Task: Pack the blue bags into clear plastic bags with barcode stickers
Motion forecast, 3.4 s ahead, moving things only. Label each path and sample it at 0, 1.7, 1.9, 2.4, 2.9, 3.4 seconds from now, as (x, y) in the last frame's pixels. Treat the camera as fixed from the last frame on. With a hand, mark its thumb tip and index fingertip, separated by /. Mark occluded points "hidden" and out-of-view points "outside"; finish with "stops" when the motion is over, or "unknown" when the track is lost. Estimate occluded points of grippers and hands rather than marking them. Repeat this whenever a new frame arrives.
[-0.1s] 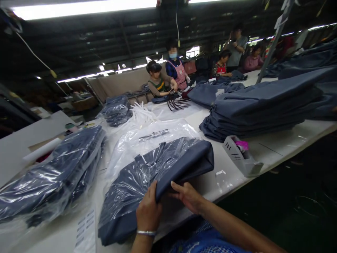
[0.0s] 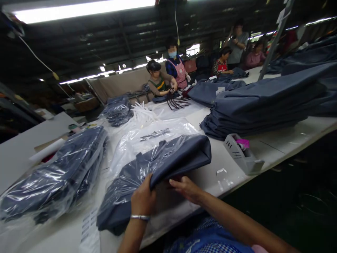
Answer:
blue fabric bag: (153, 174) (145, 153) (144, 153) (159, 171) (163, 169) (172, 168)
clear plastic bag: (146, 169) (149, 168) (149, 168) (158, 167) (163, 172) (170, 165)
left hand: (150, 188)/(151, 174) (139, 148)/(138, 148) (139, 149)/(138, 148) (149, 191)/(153, 175) (153, 193)/(158, 178) (142, 206)/(144, 189)

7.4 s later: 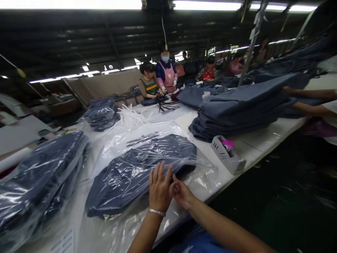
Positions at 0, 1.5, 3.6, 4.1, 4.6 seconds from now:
blue fabric bag: (142, 171) (146, 173) (149, 176) stops
clear plastic bag: (147, 181) (151, 190) (158, 182) stops
left hand: (172, 180)/(172, 165) (163, 196)/(173, 185) unknown
right hand: (174, 175)/(172, 178) (197, 202)/(183, 199) unknown

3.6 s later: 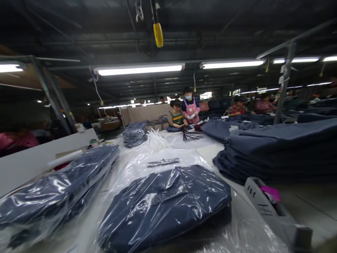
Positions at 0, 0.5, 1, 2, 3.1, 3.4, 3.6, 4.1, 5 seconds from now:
blue fabric bag: (166, 205) (166, 205) (166, 205) (166, 203) (167, 198) stops
clear plastic bag: (171, 214) (171, 214) (171, 214) (170, 230) (168, 230) (169, 226) (170, 228) (171, 229) (173, 222)
white foam strip: hidden hidden (147, 182) outside (177, 228) hidden hidden hidden hidden

